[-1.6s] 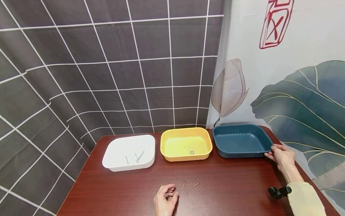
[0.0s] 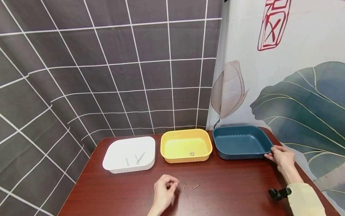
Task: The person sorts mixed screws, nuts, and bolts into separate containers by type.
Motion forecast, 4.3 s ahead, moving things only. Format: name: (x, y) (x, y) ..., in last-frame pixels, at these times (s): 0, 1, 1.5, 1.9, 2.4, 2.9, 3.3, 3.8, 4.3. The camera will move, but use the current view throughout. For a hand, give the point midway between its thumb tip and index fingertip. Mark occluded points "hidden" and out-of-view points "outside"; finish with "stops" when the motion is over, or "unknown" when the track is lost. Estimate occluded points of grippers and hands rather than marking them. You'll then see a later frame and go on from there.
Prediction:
small dark nail: (177, 182) (195, 151) (213, 143) hidden hidden hidden hidden (230, 148) (230, 148)
left hand: (181, 184) (200, 153) (217, 144) (227, 141) (234, 141) (235, 140) (224, 140) (204, 146) (191, 155)

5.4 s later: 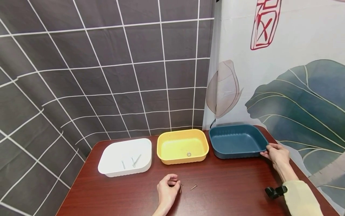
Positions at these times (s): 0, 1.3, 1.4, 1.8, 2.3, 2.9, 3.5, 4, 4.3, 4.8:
long thin metal screw: (181, 188) (181, 188) (181, 188) (181, 187) (180, 182) (186, 157) (198, 150) (209, 144) (218, 141) (224, 140)
left hand: (181, 180) (185, 187) (185, 187) (185, 188) (184, 183) (191, 158) (203, 151) (214, 144) (223, 142) (230, 140)

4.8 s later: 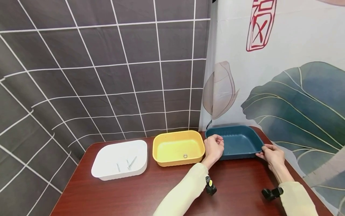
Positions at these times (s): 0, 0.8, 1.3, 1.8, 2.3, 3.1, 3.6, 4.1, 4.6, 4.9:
long thin metal screw: (220, 141) (221, 142) (225, 152) stops
left hand: (226, 141) (227, 142) (221, 140) (205, 145) (193, 156) (191, 171) (192, 179) (194, 184) (195, 187) (196, 189)

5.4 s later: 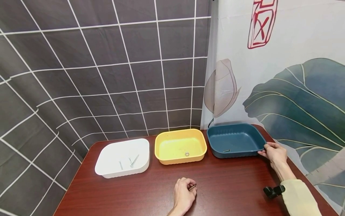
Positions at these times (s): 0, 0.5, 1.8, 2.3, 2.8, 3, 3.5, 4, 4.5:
short metal screw: (192, 187) (192, 185) (210, 153) (218, 147) (221, 142) (222, 142) (222, 141) (224, 145) (224, 145)
left hand: (198, 188) (198, 188) (216, 154) (223, 147) (227, 144) (227, 143) (228, 142) (226, 139) unknown

